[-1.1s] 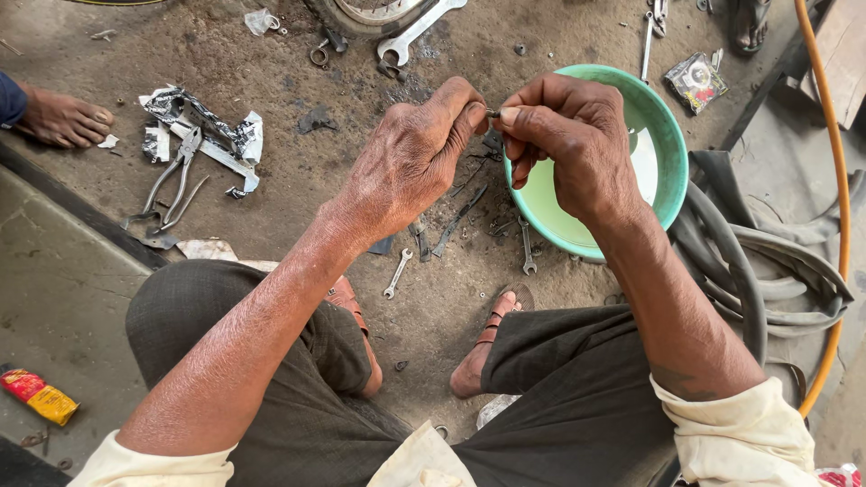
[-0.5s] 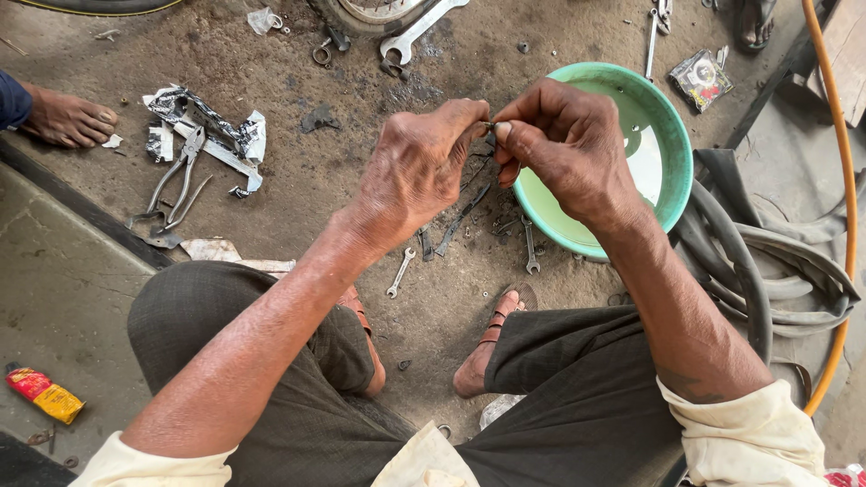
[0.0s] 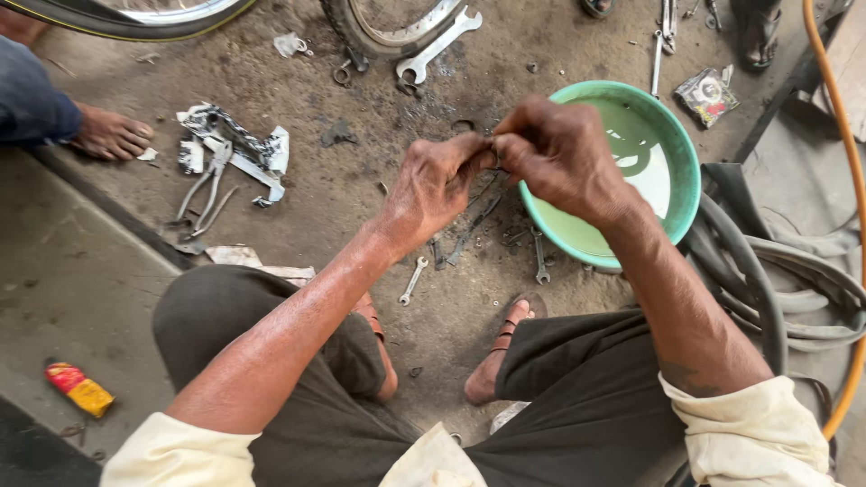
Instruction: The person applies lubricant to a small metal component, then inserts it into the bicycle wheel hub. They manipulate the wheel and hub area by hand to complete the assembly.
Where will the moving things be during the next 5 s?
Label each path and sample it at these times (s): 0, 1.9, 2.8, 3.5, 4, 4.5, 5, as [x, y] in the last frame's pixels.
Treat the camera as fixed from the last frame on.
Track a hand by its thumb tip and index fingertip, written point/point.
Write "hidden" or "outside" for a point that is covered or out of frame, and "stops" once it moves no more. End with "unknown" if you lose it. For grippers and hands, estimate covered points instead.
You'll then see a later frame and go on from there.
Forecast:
small metal valve piece: [490, 142] hidden hidden hidden hidden outside hidden
green plastic basin: [610, 174] [604, 173] [561, 187] [599, 171] [610, 168] stops
bicycle wheel with knobby tyre: [392, 24] [392, 24] [392, 24] [392, 24] [392, 24] outside outside
left hand: [486, 158]/[487, 152] [43, 239]/[43, 239] outside [74, 234]/[64, 241] [428, 61]/[432, 41] outside outside
right hand: [510, 138]/[506, 145] [617, 130]/[609, 117] [491, 133]/[485, 130] [534, 132]/[529, 124] [441, 37]/[435, 31] outside [420, 8]/[419, 5]

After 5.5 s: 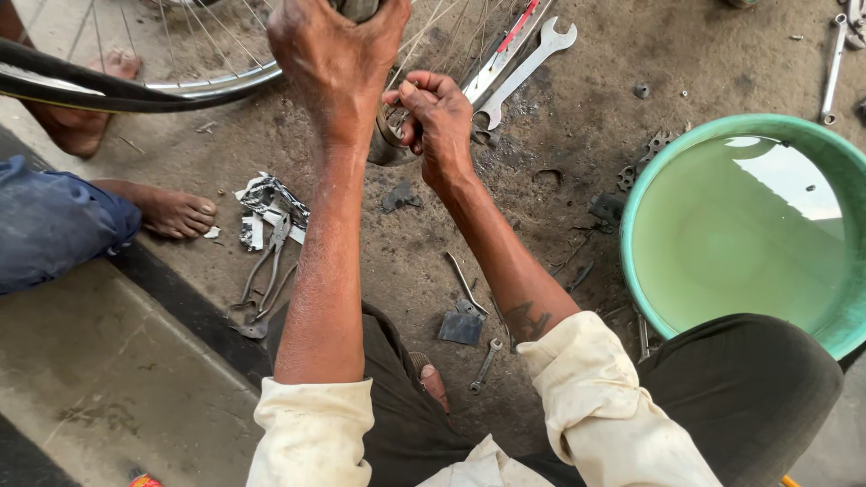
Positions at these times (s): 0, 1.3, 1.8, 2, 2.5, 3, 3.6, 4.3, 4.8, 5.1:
bicycle wheel with knobby tyre: [433, 54] [431, 53] [428, 47] [428, 45] [432, 45] [440, 44] [444, 35] outside outside outside
left hand: outside/[347, 1] outside/[366, 22] outside/[374, 42] outside/[379, 45] outside/[375, 2] outside/[367, 13] outside/[366, 11] outside outside outside
right hand: [405, 81]/[409, 77] [438, 93]/[431, 73] [443, 88]/[428, 74] [438, 91]/[429, 68] [403, 94]/[392, 94] [394, 94]/[390, 94] [405, 88]/[399, 61] [399, 86]/[403, 85] [403, 66]/[405, 50] [412, 73]/[412, 77]

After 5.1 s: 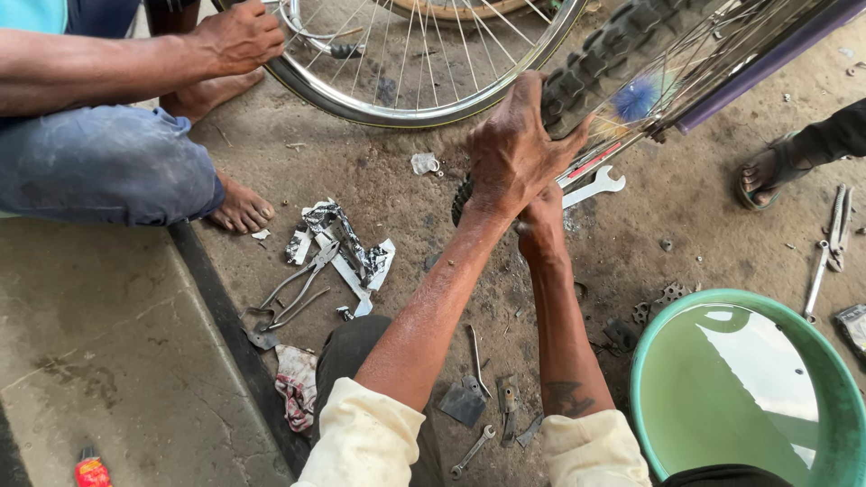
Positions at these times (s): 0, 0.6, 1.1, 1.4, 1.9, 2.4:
bicycle wheel with knobby tyre: [612, 88] [609, 92] [621, 91] [625, 77] [643, 65] [634, 67]
right hand: [510, 177]/[506, 179] [510, 176]/[507, 172] [509, 186]/[508, 188] [505, 177]/[502, 178] [500, 172]/[492, 181] [500, 171]/[493, 162]

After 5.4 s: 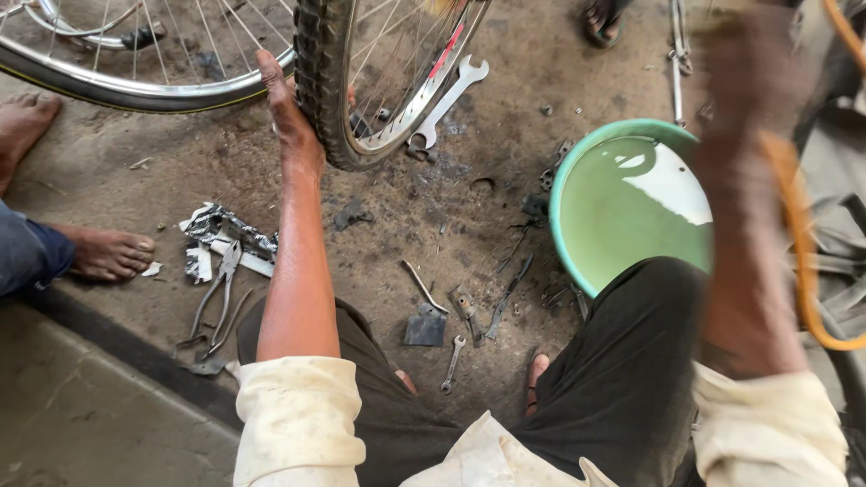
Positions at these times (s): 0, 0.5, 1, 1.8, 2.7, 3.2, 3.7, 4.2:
orange air hose with brass nozzle: [804, 257] [737, 300] [705, 282] [726, 272] [739, 282] stops
left hand: [250, 49]/[336, 63] [261, 55]/[325, 48] [255, 51]/[330, 61] [270, 31]/[346, 39] [285, 29]/[362, 47] stops
right hand: [690, 76]/[704, 48] [377, 80]/[363, 89] [369, 77]/[354, 73] [365, 89]/[356, 72] [364, 97]/[366, 108] [372, 106]/[366, 102] stops

